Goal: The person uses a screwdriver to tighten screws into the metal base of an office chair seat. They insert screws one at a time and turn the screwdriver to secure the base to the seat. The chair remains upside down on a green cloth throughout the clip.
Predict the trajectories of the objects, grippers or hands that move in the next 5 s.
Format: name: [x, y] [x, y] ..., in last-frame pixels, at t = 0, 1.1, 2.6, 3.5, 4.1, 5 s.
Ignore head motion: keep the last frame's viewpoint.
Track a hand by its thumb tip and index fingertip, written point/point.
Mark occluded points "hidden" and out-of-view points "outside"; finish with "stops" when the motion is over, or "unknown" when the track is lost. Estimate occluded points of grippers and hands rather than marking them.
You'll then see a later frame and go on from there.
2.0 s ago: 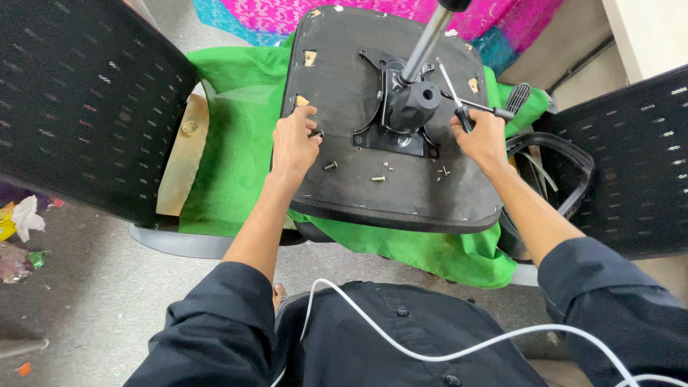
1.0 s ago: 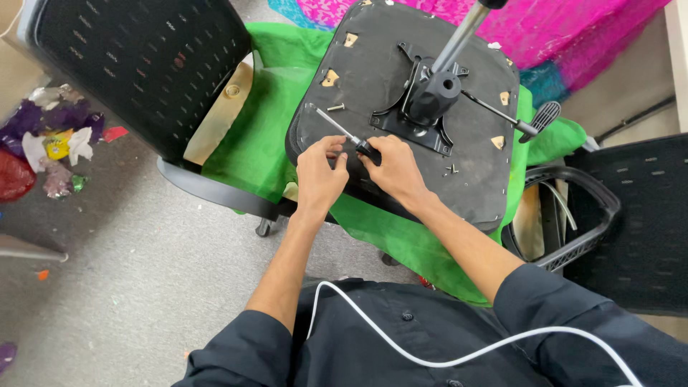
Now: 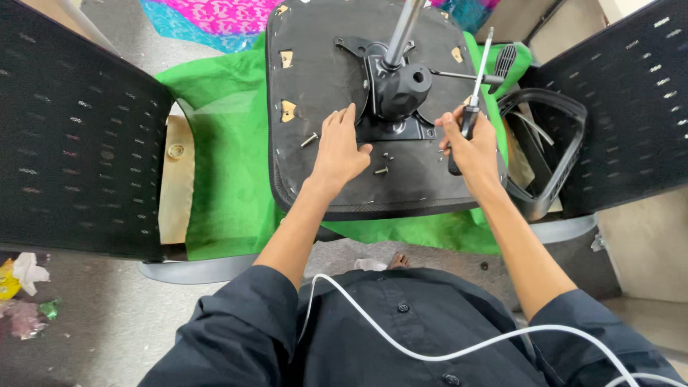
black-handled screwdriver: [473, 104] [453, 63] [463, 106] [482, 114] [453, 154] [440, 172]
long silver screw: [308, 140] [308, 140] [308, 140] [306, 133] [327, 135] [334, 144]
left hand: [367, 148]/[350, 104] [369, 163]/[356, 129] [363, 148]/[358, 128] [308, 145]/[297, 125] [327, 141]/[323, 130] [336, 150]/[328, 142]
right hand: [444, 116]/[451, 118] [416, 117]/[447, 89] [441, 138]/[460, 131] [459, 137]/[463, 133] [459, 175]/[437, 166] [444, 196]/[440, 170]

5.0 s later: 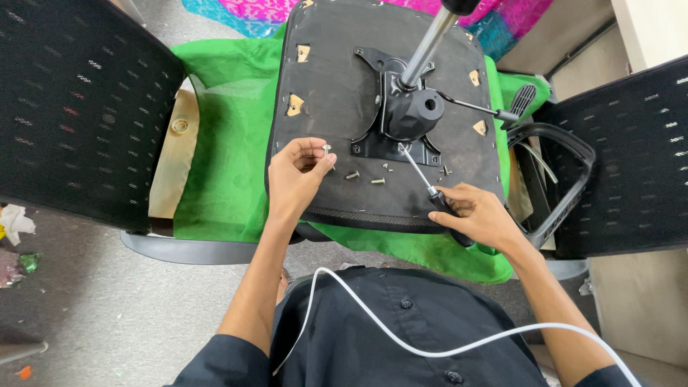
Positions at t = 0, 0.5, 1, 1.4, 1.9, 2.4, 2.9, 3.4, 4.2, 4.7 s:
black-handled screwdriver: [433, 192] [438, 182] [425, 192] [469, 167] [548, 125] [544, 96] [542, 94] [541, 91] [544, 96] [542, 102]
long silver screw: [327, 151] [332, 144] [344, 143] [337, 142] [333, 147] stops
left hand: [332, 155]/[325, 145] [333, 149]/[336, 131] [347, 151]/[342, 135] [336, 148]/[338, 135] [381, 128]/[380, 103] [425, 125]/[409, 87] [426, 125]/[410, 89] [426, 129]/[412, 90] stops
right hand: [434, 217]/[434, 190] [449, 202]/[451, 186] [448, 217]/[446, 197] [510, 174]/[513, 167] [571, 108]/[576, 104] [553, 82]/[563, 78] [558, 80]/[569, 65] [551, 70]/[587, 54] [554, 83]/[580, 66] [558, 79]/[581, 72]

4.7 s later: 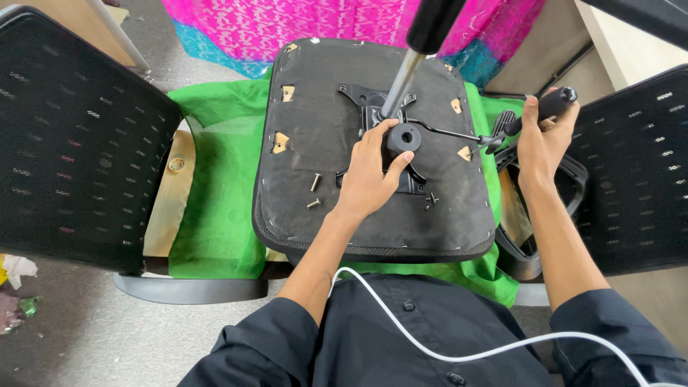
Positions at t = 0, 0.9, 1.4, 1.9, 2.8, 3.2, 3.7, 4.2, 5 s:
right hand: [529, 103]/[551, 95] [542, 116]/[557, 102] [543, 110]/[559, 94] [547, 104]/[560, 99] [550, 105]/[561, 105] [556, 111]/[569, 98] [549, 113]/[565, 98] [547, 115]/[569, 98] [530, 111]/[552, 97]

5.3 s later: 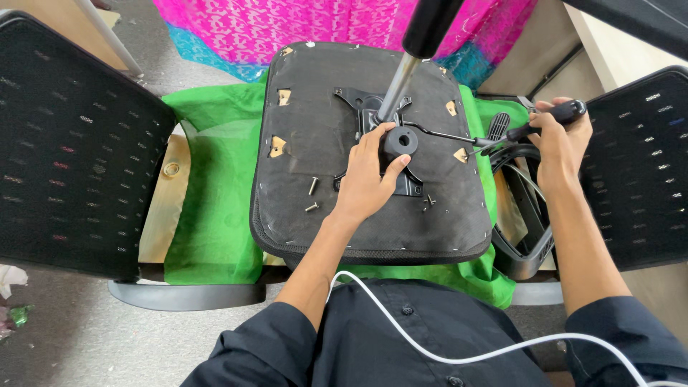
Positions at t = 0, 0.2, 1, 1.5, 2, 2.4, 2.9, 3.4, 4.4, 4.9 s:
left hand: [406, 159]/[390, 124] [406, 161]/[390, 125] [418, 144]/[413, 133] stops
right hand: [537, 118]/[556, 99] [535, 106]/[551, 101] [545, 111]/[562, 93] [538, 108]/[562, 94] [544, 104]/[561, 93] [542, 101]/[552, 101] [541, 105]/[561, 98] [539, 102]/[559, 97] [545, 114]/[563, 101] [545, 122]/[568, 106]

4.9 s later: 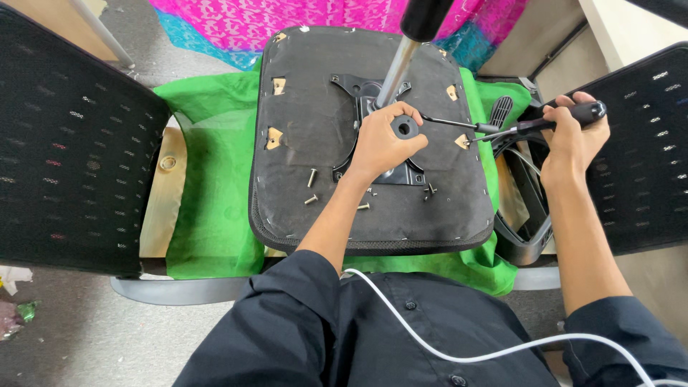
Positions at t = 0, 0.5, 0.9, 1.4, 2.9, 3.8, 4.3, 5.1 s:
right hand: [551, 112]/[575, 94] [554, 108]/[579, 90] [550, 104]/[578, 87] [548, 103]/[577, 85] [542, 110]/[574, 85] [539, 104]/[555, 90] [534, 107]/[556, 82] [534, 103]/[567, 83]

